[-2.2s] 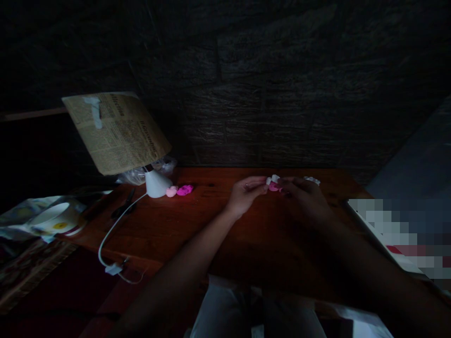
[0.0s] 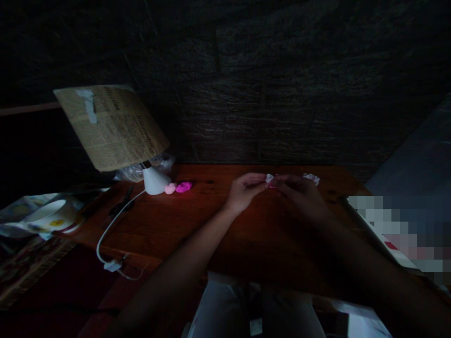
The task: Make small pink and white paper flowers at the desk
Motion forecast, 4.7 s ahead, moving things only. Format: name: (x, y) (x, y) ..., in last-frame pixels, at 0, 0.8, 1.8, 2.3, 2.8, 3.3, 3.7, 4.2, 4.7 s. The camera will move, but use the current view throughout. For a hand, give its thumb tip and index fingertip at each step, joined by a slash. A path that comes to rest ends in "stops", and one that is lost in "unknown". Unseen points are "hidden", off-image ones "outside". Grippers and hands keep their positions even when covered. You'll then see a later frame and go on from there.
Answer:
rolled white paper flower: (270, 178) (268, 179) (269, 177) (265, 176) (268, 175) (262, 174) (262, 173) (267, 175) (268, 177)
left hand: (271, 186)/(267, 178) (272, 185)/(269, 180) (270, 183)/(267, 177) (268, 179)/(265, 175) (269, 178)/(267, 175) (264, 176)/(261, 173) (264, 175)/(260, 172) (271, 181)/(268, 175) (272, 182)/(270, 177)
right hand: (271, 181)/(269, 183) (271, 182)/(269, 184) (271, 181)/(270, 180) (269, 183)/(265, 179) (269, 180)/(269, 178) (266, 184)/(262, 176) (270, 181)/(265, 175) (272, 180)/(270, 177) (272, 182)/(269, 178)

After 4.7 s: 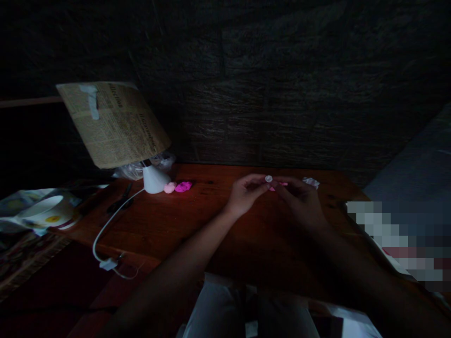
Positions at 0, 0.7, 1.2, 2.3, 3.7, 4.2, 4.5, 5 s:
rolled white paper flower: (268, 179) (269, 179) (270, 180) (262, 213) stops
flat white paper piece: hidden hidden hidden (258, 197) (262, 190) (260, 185) (249, 182) hidden
thin white paper strip: hidden hidden hidden hidden hidden hidden (279, 179) (269, 184)
left hand: (272, 185)/(270, 179) (271, 182)/(271, 178) (272, 185)/(269, 179) (263, 193)/(262, 189) (266, 186)/(264, 181) (264, 180)/(259, 176) (251, 177)/(250, 176) (263, 184)/(265, 186)
right hand: (272, 184)/(270, 181) (272, 183)/(269, 183) (270, 188)/(269, 182) (266, 196)/(262, 194) (270, 189)/(267, 189) (273, 186)/(267, 183) (281, 181)/(278, 178) (270, 185)/(267, 184)

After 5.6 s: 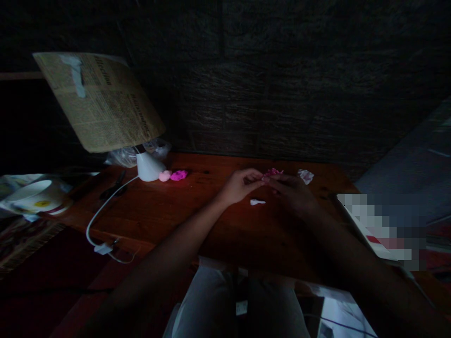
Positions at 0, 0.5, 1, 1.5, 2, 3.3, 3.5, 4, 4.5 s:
left hand: (266, 183)/(265, 180) (267, 181)/(265, 181) (267, 182)/(265, 179) (270, 188)/(270, 180) (268, 182)/(270, 177) (267, 182)/(274, 172) (267, 181)/(272, 173) (267, 183)/(271, 176) (265, 179)/(269, 179)

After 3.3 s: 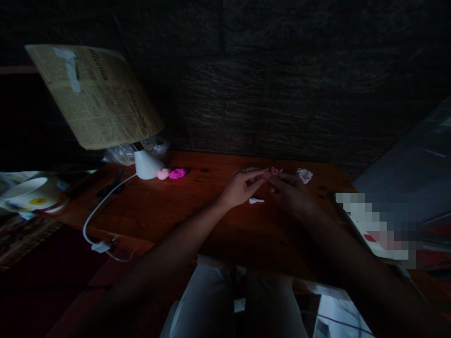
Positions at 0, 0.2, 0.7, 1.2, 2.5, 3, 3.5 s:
thin white paper strip: (267, 173) (266, 174) (264, 177) (263, 174) (258, 171) (258, 173) (253, 168)
left hand: (266, 180)/(273, 171) (266, 179)/(272, 172) (266, 181)/(271, 174) (264, 177)/(268, 178) (263, 172)/(259, 181) (264, 174)/(255, 182) (262, 167)/(255, 178)

